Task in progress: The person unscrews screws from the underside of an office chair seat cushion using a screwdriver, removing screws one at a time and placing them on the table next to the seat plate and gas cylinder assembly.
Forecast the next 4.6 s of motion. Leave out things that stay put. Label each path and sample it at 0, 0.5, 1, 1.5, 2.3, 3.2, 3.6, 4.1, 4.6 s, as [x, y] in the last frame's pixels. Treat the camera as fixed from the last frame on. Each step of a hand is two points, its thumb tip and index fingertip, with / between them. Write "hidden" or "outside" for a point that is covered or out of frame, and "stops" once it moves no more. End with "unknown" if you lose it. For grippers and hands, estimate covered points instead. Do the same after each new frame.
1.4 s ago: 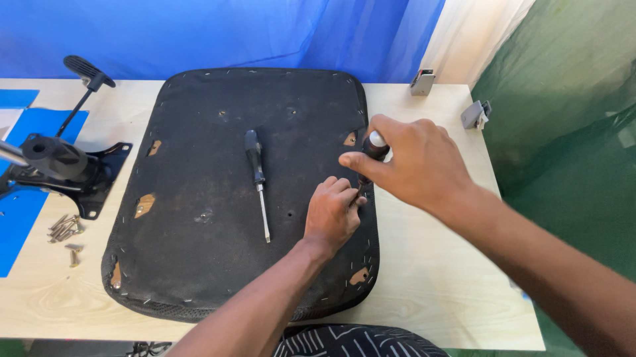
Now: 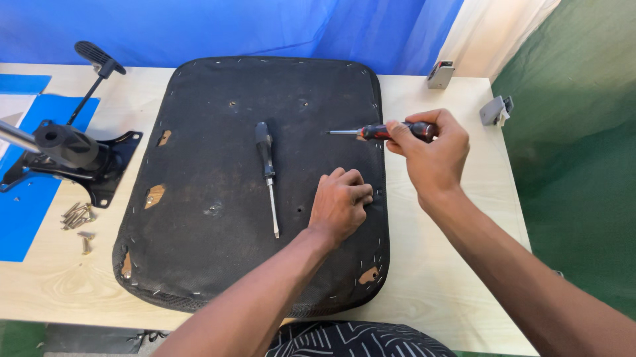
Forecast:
red and black handled screwdriver: [383, 132] [328, 154] [306, 163] stops
black handled flathead screwdriver: [269, 174] [269, 174] [282, 167] [407, 129] [409, 156] stops
left hand: [369, 195]/[370, 196] [323, 182]/[324, 168] [293, 160]/[276, 150] [378, 175]/[385, 148] [376, 194]/[383, 186] [357, 202]/[372, 174] [363, 198]/[374, 186] [373, 198]/[378, 187] [350, 200]/[363, 172]
right hand: [394, 123]/[408, 124] [336, 176]/[345, 165] [333, 165]/[340, 135] [400, 120]/[419, 66] [383, 151]/[418, 106] [404, 149]/[401, 120] [411, 155]/[402, 134] [408, 156]/[399, 134] [403, 159]/[401, 133]

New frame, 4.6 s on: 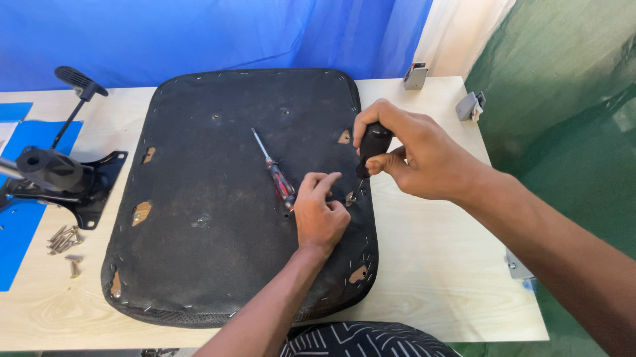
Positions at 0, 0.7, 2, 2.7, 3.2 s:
left hand: [328, 205]/[338, 177] [334, 204]/[343, 184] [357, 195]/[351, 200] [349, 203]/[351, 189] [352, 200]/[352, 196]
right hand: [368, 162]/[363, 137] [353, 158]/[358, 125] [361, 153]/[350, 124] [360, 159]/[353, 127] [374, 157]/[360, 138]

